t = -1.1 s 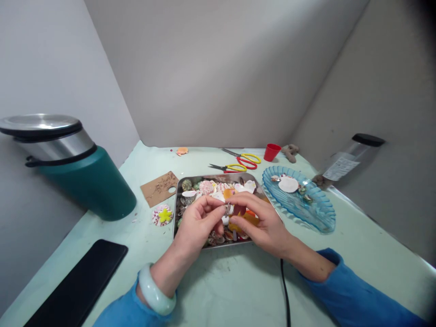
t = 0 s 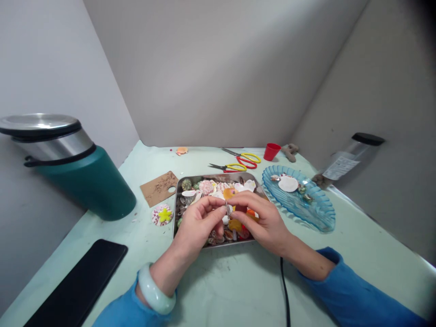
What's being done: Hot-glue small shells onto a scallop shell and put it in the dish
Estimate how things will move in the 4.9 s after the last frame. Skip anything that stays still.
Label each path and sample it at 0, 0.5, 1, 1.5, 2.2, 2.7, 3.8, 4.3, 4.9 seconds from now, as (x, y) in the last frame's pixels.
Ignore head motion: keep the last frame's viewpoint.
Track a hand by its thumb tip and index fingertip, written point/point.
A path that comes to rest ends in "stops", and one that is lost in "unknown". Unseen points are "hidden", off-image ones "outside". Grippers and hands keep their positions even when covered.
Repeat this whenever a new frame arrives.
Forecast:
left hand: (230, 207)/(227, 207) (228, 207)/(224, 208) (234, 211)/(226, 198) (234, 210)/(229, 202) (232, 207)/(229, 200) (231, 207)/(225, 208) stops

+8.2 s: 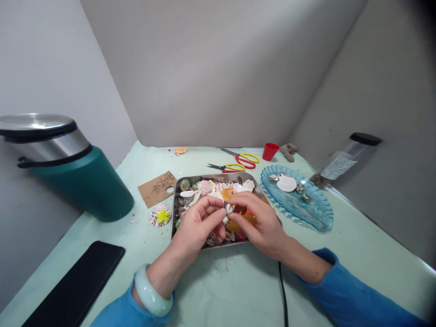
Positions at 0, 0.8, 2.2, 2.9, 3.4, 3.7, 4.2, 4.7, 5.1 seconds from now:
yellow hot glue gun: (235, 225) (235, 225) (240, 219) (286, 191) (294, 200) (293, 203) (292, 204) (288, 205) (293, 204)
small white and brown shell piece: (228, 209) (283, 179) (277, 179) stops
left hand: (229, 209)/(224, 208) (230, 205)/(226, 208) (207, 207)/(207, 200) (202, 199)/(201, 201) (208, 202)/(212, 199) (207, 198)/(208, 200) (203, 193)/(204, 194) (209, 193)/(207, 197) (233, 198)/(228, 194)
right hand: (233, 212)/(227, 206) (285, 181)/(283, 179) (251, 229)/(247, 216) (264, 202)/(256, 200) (262, 214)/(255, 205) (262, 215)/(255, 204) (261, 216)/(255, 207) (259, 216)/(252, 206) (262, 215)/(259, 210)

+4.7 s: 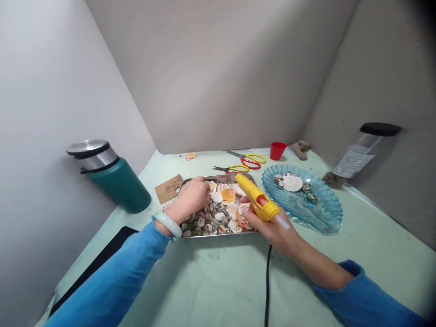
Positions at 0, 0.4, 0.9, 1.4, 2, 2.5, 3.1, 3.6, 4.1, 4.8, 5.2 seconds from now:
yellow hot glue gun: (258, 199) (260, 198) (264, 197) (262, 194) (239, 186) (245, 184) (237, 193) (237, 195) stops
orange scallop shell: (228, 194) (228, 194) (232, 198) (226, 207) (224, 211) (204, 201) (208, 204) (207, 204) (208, 203) (211, 205) (212, 206)
left hand: (207, 192)/(207, 196) (230, 197)/(227, 193) (227, 199)/(231, 193) (230, 201)/(222, 205) (226, 202)/(223, 208) (205, 196)/(203, 197) (207, 198)/(208, 201) (210, 195)/(206, 202) (208, 194)/(208, 199) (211, 197)/(211, 201) (213, 200)/(215, 204)
right hand: (243, 211)/(241, 203) (245, 210)/(246, 206) (246, 208)/(244, 200) (247, 204)/(247, 197) (230, 197)/(232, 192) (238, 197)/(237, 193) (237, 210)/(232, 209) (235, 213)/(232, 213) stops

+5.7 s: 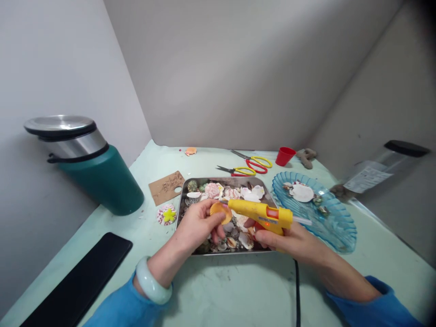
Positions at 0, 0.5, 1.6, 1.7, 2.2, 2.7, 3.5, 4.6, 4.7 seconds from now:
orange scallop shell: (221, 213) (213, 207) (218, 214) (218, 213) (219, 211) (213, 205) (217, 209) (219, 211) (220, 211)
left hand: (231, 212)/(227, 212) (223, 202)/(216, 206) (227, 207)/(222, 211) (228, 206)/(224, 210) (236, 220)/(225, 213) (228, 207)/(216, 207) (232, 213)/(222, 210) (236, 216)/(223, 216) (237, 219)/(224, 215)

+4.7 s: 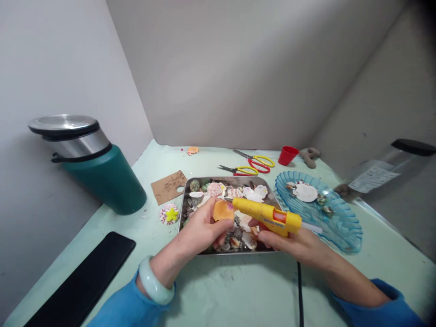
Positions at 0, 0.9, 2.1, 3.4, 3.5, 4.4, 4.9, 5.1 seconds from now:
yellow hot glue gun: (270, 215) (270, 216) (273, 216) (274, 215) (274, 215) (269, 221) (267, 224) (270, 220)
orange scallop shell: (223, 211) (220, 206) (215, 207) (222, 210) (222, 210) (222, 210) (224, 212) (225, 212)
left hand: (241, 219)/(227, 215) (232, 208)/(226, 208) (229, 203)/(226, 210) (232, 210)/(235, 216) (234, 211)/(235, 214) (232, 207)/(232, 217) (234, 210)/(234, 222) (234, 209)/(234, 221)

